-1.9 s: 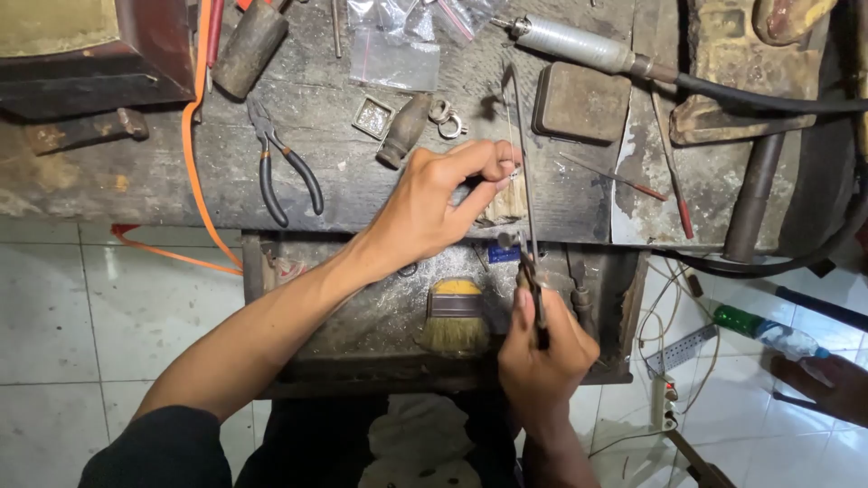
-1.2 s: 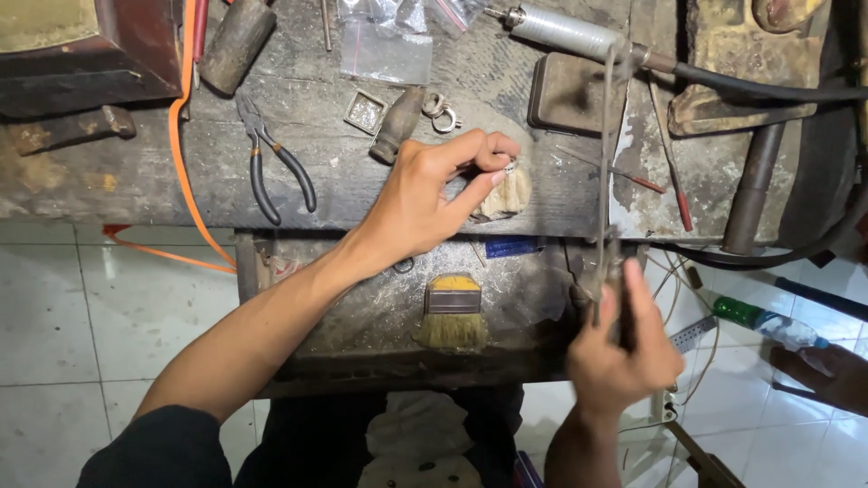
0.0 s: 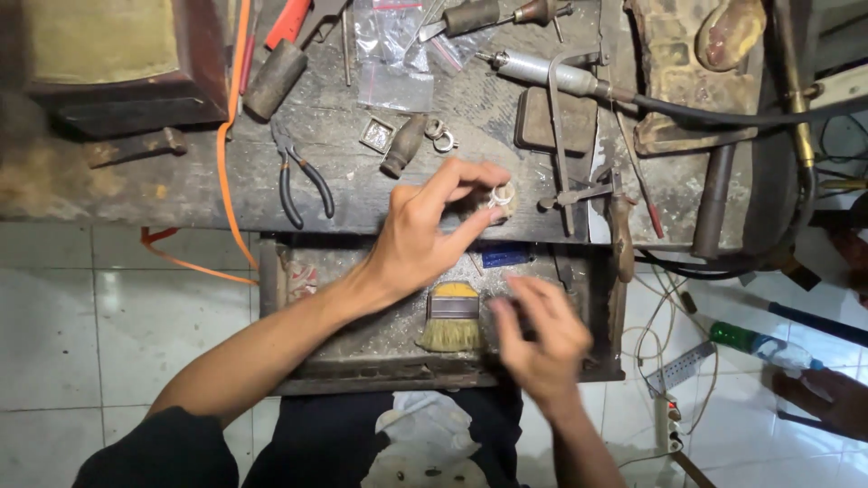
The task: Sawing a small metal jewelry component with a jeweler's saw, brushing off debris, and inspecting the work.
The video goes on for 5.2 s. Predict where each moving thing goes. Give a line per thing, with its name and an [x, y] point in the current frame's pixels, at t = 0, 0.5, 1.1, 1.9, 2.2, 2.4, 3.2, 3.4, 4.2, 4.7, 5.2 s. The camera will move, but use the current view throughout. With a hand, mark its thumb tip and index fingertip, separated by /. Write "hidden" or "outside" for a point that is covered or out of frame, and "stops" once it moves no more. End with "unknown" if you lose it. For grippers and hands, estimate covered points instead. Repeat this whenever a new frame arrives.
silver ring: [502, 195] [453, 256] [433, 266] [420, 255] [430, 257] [436, 258] [465, 262] [470, 259] [485, 223] [491, 238] [487, 235]
flat brush with yellow stub handle: [452, 316] [446, 327] [552, 297] [483, 265] [467, 277] [441, 296] [514, 272] [468, 322] [460, 310] stops
left hand: [505, 216]/[497, 178] [445, 262]/[451, 244] [447, 285]/[433, 234] [416, 252]/[420, 254] [406, 274]/[405, 281] [390, 267]/[432, 271] [471, 275]/[468, 278] [481, 270]/[479, 267] [490, 235]/[486, 231] [493, 245]/[486, 225] [490, 240]/[480, 224]
right hand: [493, 301]/[505, 280] [441, 343]/[460, 301] [538, 310]/[592, 302] [485, 276]/[500, 267] [464, 284]/[481, 281] [441, 307]/[459, 301] [518, 286]/[534, 278] [480, 325]/[492, 314] [489, 238]/[490, 224] [497, 247]/[501, 233] [500, 242]/[502, 238]

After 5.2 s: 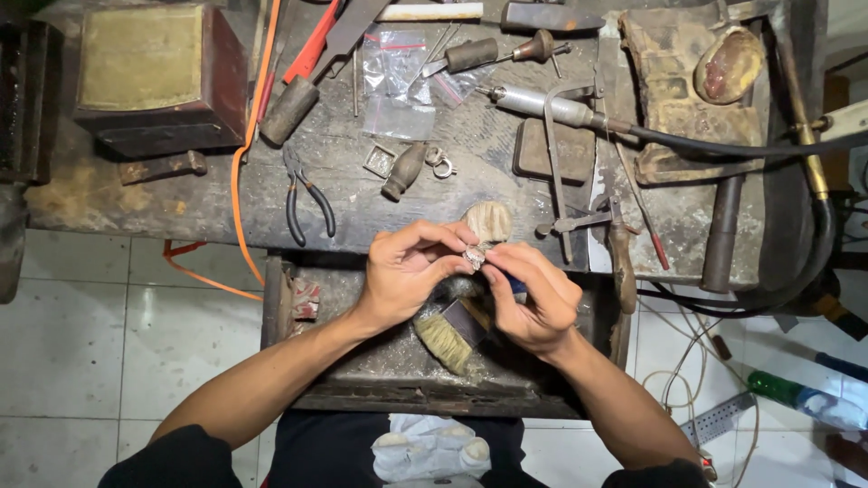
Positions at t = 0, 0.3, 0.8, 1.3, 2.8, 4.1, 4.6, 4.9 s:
left hand: [476, 261]/[467, 245] [473, 263]/[467, 246] [472, 262]/[468, 247] [470, 263]/[463, 252] [475, 266]/[471, 245] [476, 263]/[485, 248] stops

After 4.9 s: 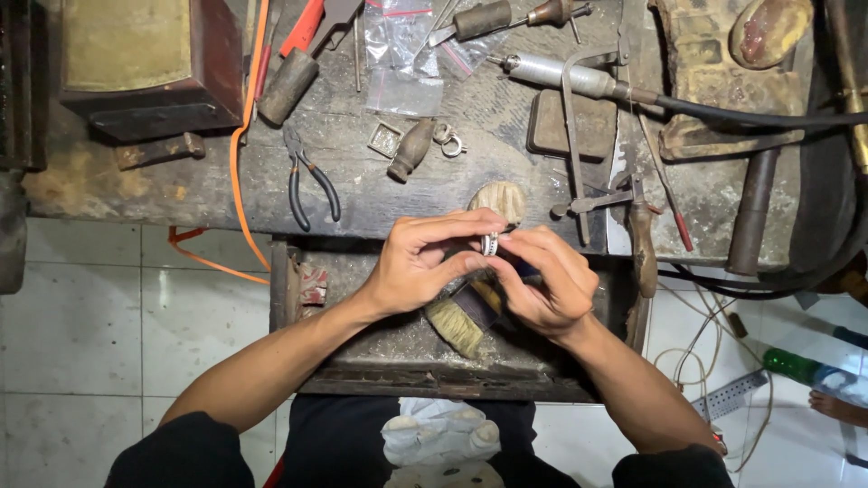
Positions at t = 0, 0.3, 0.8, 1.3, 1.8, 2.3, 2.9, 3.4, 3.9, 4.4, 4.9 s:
left hand: [489, 260]/[496, 227] [493, 260]/[500, 228] [475, 242]/[473, 198] [477, 247]/[476, 200] [477, 251]/[476, 202] [481, 259]/[476, 211] [479, 258]/[477, 214] [477, 253]/[475, 214] [471, 253]/[466, 210] [473, 248]/[483, 233] [482, 252]/[488, 233]
right hand: [487, 251]/[499, 241] [490, 247]/[499, 243] [367, 420]/[365, 389] outside [586, 313]/[585, 310] [613, 306]/[614, 308] [618, 263]/[618, 270] [590, 455]/[588, 471] [530, 326]/[539, 335] [488, 246]/[497, 236] [491, 242]/[496, 246]

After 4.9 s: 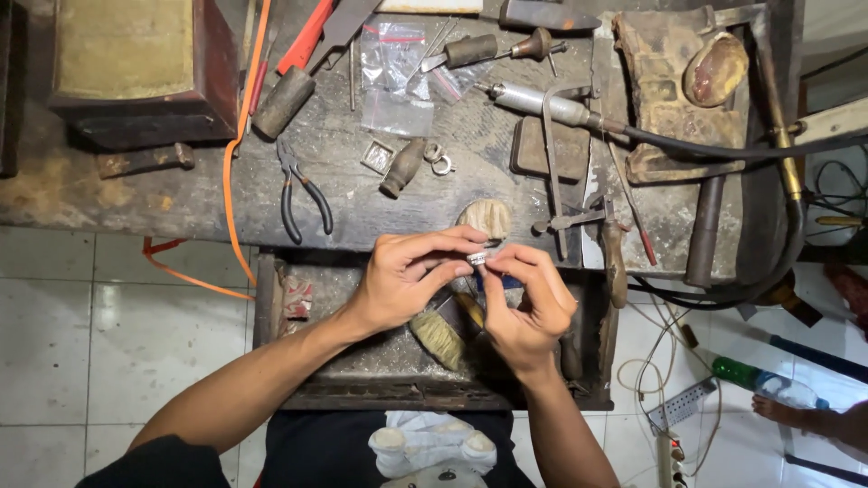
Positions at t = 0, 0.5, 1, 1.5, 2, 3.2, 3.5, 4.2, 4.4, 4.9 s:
silver ring: [477, 258] [475, 253] [476, 256] [466, 248] [467, 246] [463, 253] stops
left hand: [476, 264]/[482, 246] [468, 259]/[472, 249] [471, 262]/[475, 246] [458, 251]/[463, 229] [453, 249]/[457, 235] [453, 251]/[459, 236] [453, 250]/[463, 236] [460, 259]/[465, 226] [460, 257]/[464, 219] [456, 249]/[464, 217]
right hand: [483, 255]/[488, 259] [480, 253]/[480, 259] [482, 252]/[490, 258] [467, 259]/[479, 244] [470, 256]/[474, 238] [462, 259]/[469, 249] [457, 259]/[469, 250] [465, 250]/[475, 245] [465, 250]/[475, 245] [464, 254]/[468, 251]

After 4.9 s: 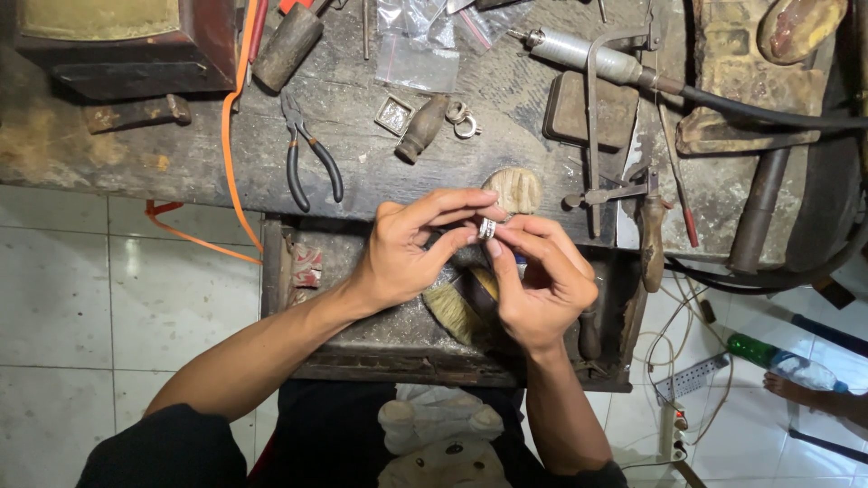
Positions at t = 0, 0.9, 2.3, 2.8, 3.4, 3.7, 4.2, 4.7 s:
jeweler's saw with wooden handle: [610, 168] [610, 168] [610, 168] [640, 165] [534, 208] [533, 209] [523, 215] [509, 217]
silver ring: [487, 229] [487, 218] [483, 221] [478, 200] [509, 166] stops
left hand: [482, 228]/[494, 192] [489, 229]/[496, 190] [484, 243]/[484, 191] [472, 213]/[479, 181] [496, 179]/[502, 167] [498, 177]/[498, 169] [490, 174]/[495, 175] [476, 170]/[485, 179]
right hand: [490, 233]/[495, 230] [497, 227]/[503, 218] [629, 229]/[667, 209] [652, 248]/[681, 225] [516, 279]/[528, 250] [521, 280]/[532, 253] [515, 284]/[525, 259] [518, 283]/[524, 258]

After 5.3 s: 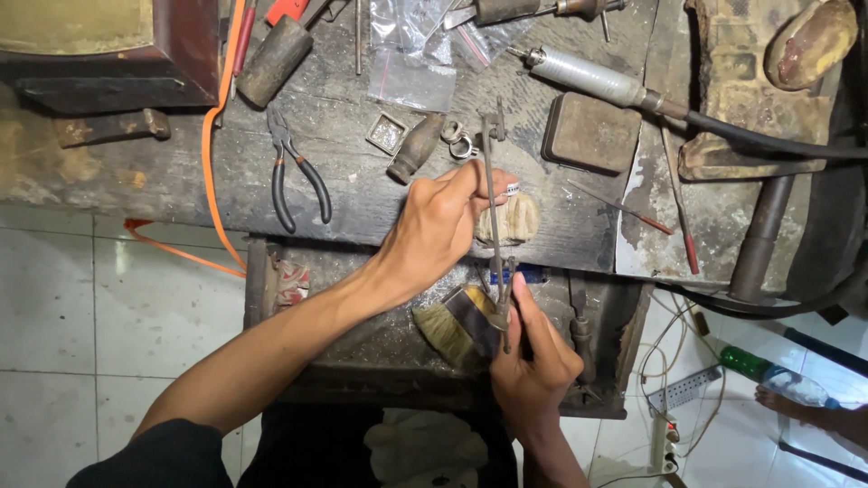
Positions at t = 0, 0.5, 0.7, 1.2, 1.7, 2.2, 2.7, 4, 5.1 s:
jeweler's saw with wooden handle: [498, 244] [503, 245] [506, 237] [518, 252] [522, 224] [528, 253] [524, 228] [613, 281] [511, 237]
left hand: [471, 198]/[496, 188] [473, 190]/[485, 199] [475, 187]/[490, 193] [480, 194]/[486, 199] [480, 192]/[485, 199] [482, 197]/[489, 201] [485, 198]/[490, 202] [505, 197]/[524, 167] [499, 199]/[493, 200]
right hand: [518, 310]/[519, 283] [515, 312]/[522, 284] [517, 309]/[523, 279] [513, 316]/[527, 287] [518, 298]/[525, 266] [519, 323]/[530, 291] [520, 309]/[519, 278] [552, 348]/[585, 317] [526, 315]/[531, 285]

